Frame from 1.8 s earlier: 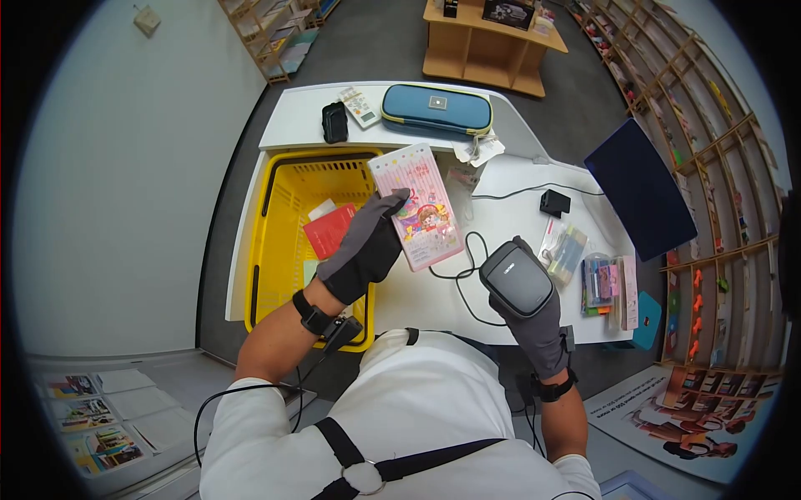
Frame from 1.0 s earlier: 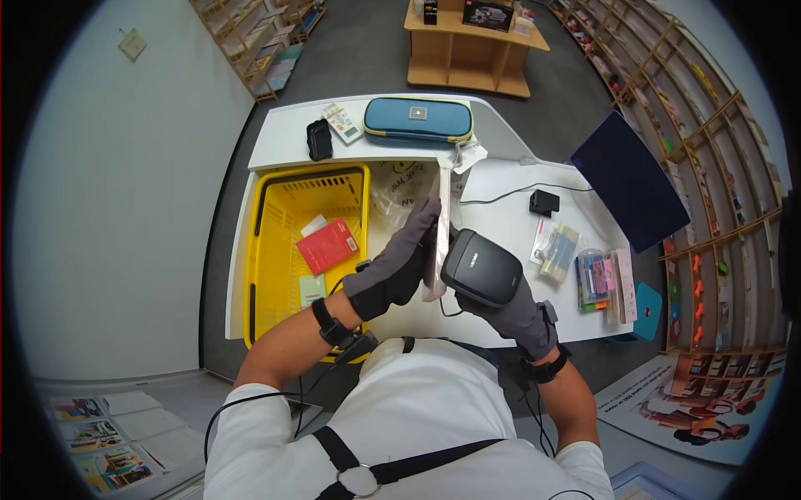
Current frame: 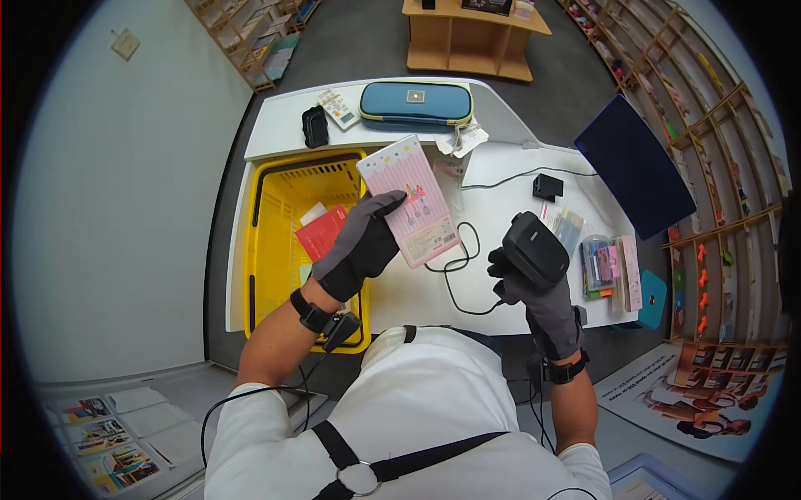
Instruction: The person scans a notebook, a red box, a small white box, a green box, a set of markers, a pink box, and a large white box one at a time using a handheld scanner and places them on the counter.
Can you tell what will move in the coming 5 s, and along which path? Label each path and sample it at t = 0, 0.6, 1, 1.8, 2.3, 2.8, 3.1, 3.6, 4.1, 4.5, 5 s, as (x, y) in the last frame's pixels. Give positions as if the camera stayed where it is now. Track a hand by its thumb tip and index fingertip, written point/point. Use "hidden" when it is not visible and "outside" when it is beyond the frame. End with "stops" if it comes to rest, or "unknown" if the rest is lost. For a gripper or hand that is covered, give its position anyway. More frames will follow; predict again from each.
pink striped notebook: (408, 201) (381, 182) (380, 184) (384, 188) (386, 189) (392, 191) (392, 191) (386, 199) (416, 208) (425, 212) (462, 237)
black handheld barcode scanner: (534, 251) (501, 270) (511, 264) (507, 268) (513, 260) (506, 256) (498, 259) (518, 253) (503, 246) stops
left hand: (400, 197)/(406, 185) (368, 181)/(371, 167) (365, 186)/(370, 173) (371, 185)/(379, 175) (373, 184)/(382, 174) (379, 183)/(387, 176) (374, 184)/(386, 176) (367, 192)/(379, 186) (399, 200)/(409, 192) (409, 202)/(420, 195) (454, 222)/(464, 215)
right hand: (504, 282)/(501, 252) (485, 287)/(493, 272) (489, 289)/(497, 261) (485, 289)/(495, 271) (488, 281)/(491, 268) (485, 282)/(488, 266) (479, 281)/(485, 264) (502, 267)/(510, 262) (494, 257)/(504, 254) (497, 267)/(513, 257) (501, 271)/(485, 252)

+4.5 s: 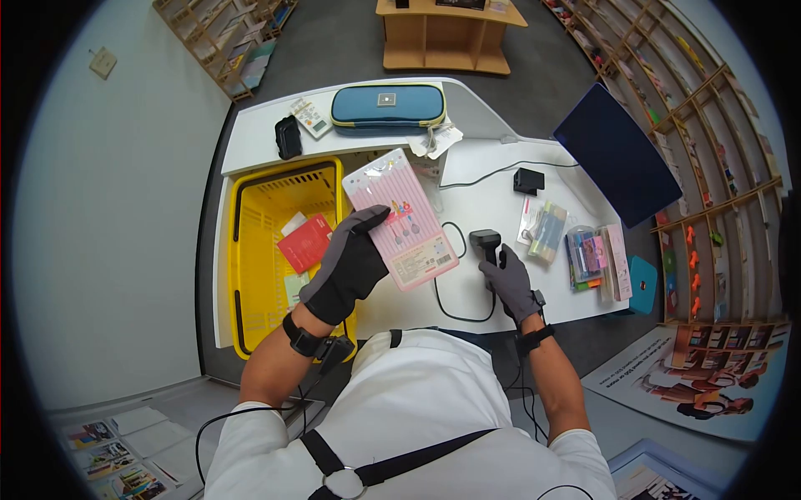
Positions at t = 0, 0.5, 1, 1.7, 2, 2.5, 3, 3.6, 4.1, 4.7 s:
pink striped notebook: (400, 219) (440, 241) (543, 222) (555, 235) stops
black handheld barcode scanner: (487, 247) (488, 249) (488, 249) (488, 249) (488, 249) (486, 244) (490, 246) (482, 230) (474, 227) (486, 236)
red box: (305, 242) (305, 242) (305, 242) (305, 242) (305, 242) (305, 242) (305, 234) (297, 224) (216, 240) (212, 230)
left hand: (383, 210)/(395, 202) (430, 227)/(440, 219) (394, 207)/(419, 198) (323, 202)/(349, 189) (270, 193)/(292, 181) (309, 232)/(292, 204) (322, 257)/(320, 212) (319, 247)/(308, 202) (256, 208)/(261, 188) (223, 187)/(283, 154)
right hand: (481, 266)/(496, 254) (481, 273)/(465, 254) (539, 250)/(530, 246) (554, 256)/(556, 248) (535, 256)/(549, 245) (476, 251)/(483, 240) (479, 263)/(479, 256) (470, 252)/(465, 238) (462, 252)/(455, 234) (464, 261)/(459, 245)

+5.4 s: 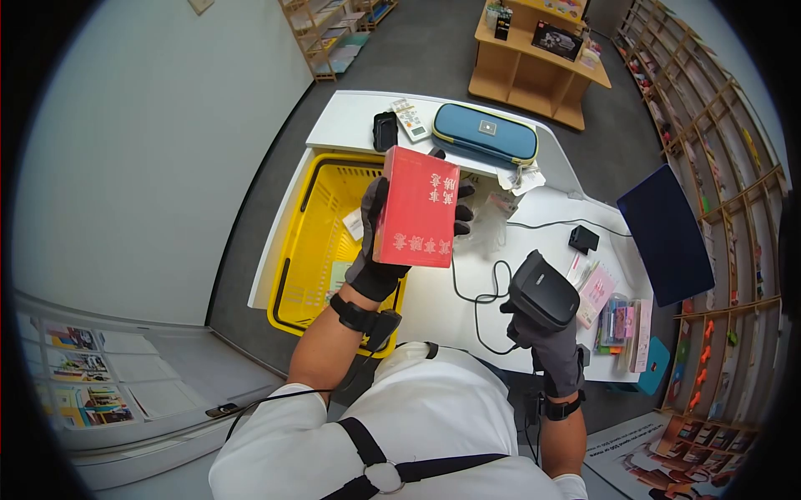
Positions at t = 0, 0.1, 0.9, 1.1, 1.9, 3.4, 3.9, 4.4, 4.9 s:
red box: (417, 207) (418, 208) (445, 207) (444, 209) (441, 203) (430, 207) (446, 223) (475, 241) (495, 255)
left hand: (364, 172)/(446, 167) (368, 172)/(447, 168) (418, 184)/(425, 177) (417, 184)/(421, 176) (433, 192)/(425, 176) (396, 178)/(418, 172) (416, 189)/(438, 193) (444, 205)/(460, 203) (472, 223)/(481, 220)
right hand: (515, 317)/(515, 297) (511, 319)/(513, 299) (508, 320)/(512, 293) (505, 318)/(508, 297) (515, 311)/(524, 293) (524, 296)/(525, 298) (527, 293)/(535, 296) (524, 299)/(532, 300) (552, 292)/(584, 281)

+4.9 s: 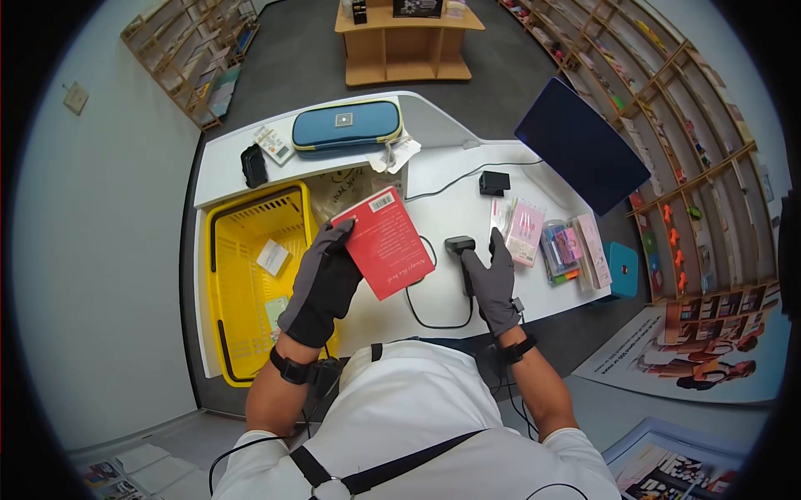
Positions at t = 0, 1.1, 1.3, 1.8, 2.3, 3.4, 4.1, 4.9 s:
black handheld barcode scanner: (462, 251) (462, 251) (462, 251) (462, 251) (462, 249) (461, 241) (482, 244) (490, 238)
red box: (384, 242) (532, 222) stops
small white box with pink floral face: (273, 257) (273, 257) (273, 257) (273, 257) (273, 251) (238, 234) (349, 256) (393, 244)
left hand: (344, 224)/(355, 216) (254, 225)/(270, 207) (250, 228)/(265, 213) (235, 223)/(248, 226) (290, 260)/(264, 236) (220, 230)/(245, 204) (354, 282)/(370, 222) (408, 281)/(398, 196)
right hand: (471, 250)/(501, 226) (540, 237)/(533, 238) (543, 242)/(542, 239) (467, 260)/(482, 243) (451, 261)/(458, 249) (448, 255)/(445, 255) (463, 268)/(458, 249) (478, 265)/(476, 246)

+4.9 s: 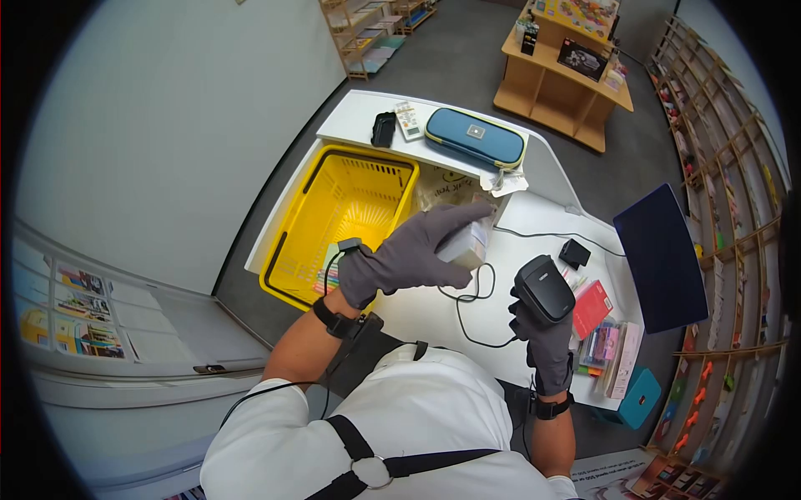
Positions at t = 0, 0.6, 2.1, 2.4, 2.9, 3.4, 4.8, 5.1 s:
black handheld barcode scanner: (543, 290) (541, 295) (539, 309) (537, 307) (535, 307) (533, 310) (544, 280) (532, 286)
small white box with pink floral face: (464, 244) (441, 228) (449, 225) (436, 208) (418, 198) (419, 202) (445, 221) (466, 236)
left hand: (459, 280)/(488, 212) (408, 198)/(460, 203) (438, 215)/(458, 186) (413, 191)/(449, 190) (412, 201)/(450, 194) (419, 217)/(440, 215) (422, 208)/(453, 219) (445, 220)/(460, 217)
right hand: (521, 306)/(528, 289) (517, 317)/(521, 292) (508, 329)/(514, 306) (504, 326)/(515, 304) (502, 328)/(512, 304) (498, 338)/(509, 299) (528, 289)/(526, 292) (517, 290)/(519, 292)

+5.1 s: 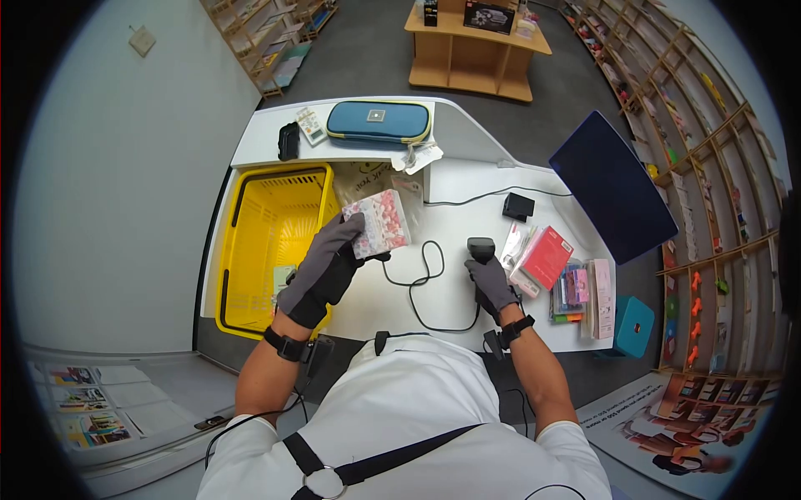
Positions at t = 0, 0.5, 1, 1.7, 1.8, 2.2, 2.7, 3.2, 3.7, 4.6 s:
black handheld barcode scanner: (481, 251) (471, 247) (461, 244) (464, 247) (464, 247) (464, 247) (464, 247) (464, 247) (458, 248) (457, 243)
small white box with pink floral face: (377, 224) (391, 230) (406, 238) (460, 271) (466, 275) (551, 251) (552, 257) (539, 255) stops
left hand: (354, 214)/(372, 207) (379, 223)/(382, 215) (396, 235)/(397, 223) (455, 269)/(455, 256) (459, 274)/(461, 259) (425, 262)/(433, 250) (411, 260)/(418, 250) (329, 235)/(348, 226) (292, 258)/(281, 248) (307, 269)/(287, 261)
right hand: (466, 259)/(469, 260) (458, 254)/(465, 257) (451, 251)/(463, 254) (480, 273)/(471, 256) (480, 280)/(474, 267) (559, 255)/(553, 253) (559, 257)/(562, 259) (527, 251)/(548, 231) (450, 269)/(462, 258) (446, 261)/(459, 261)

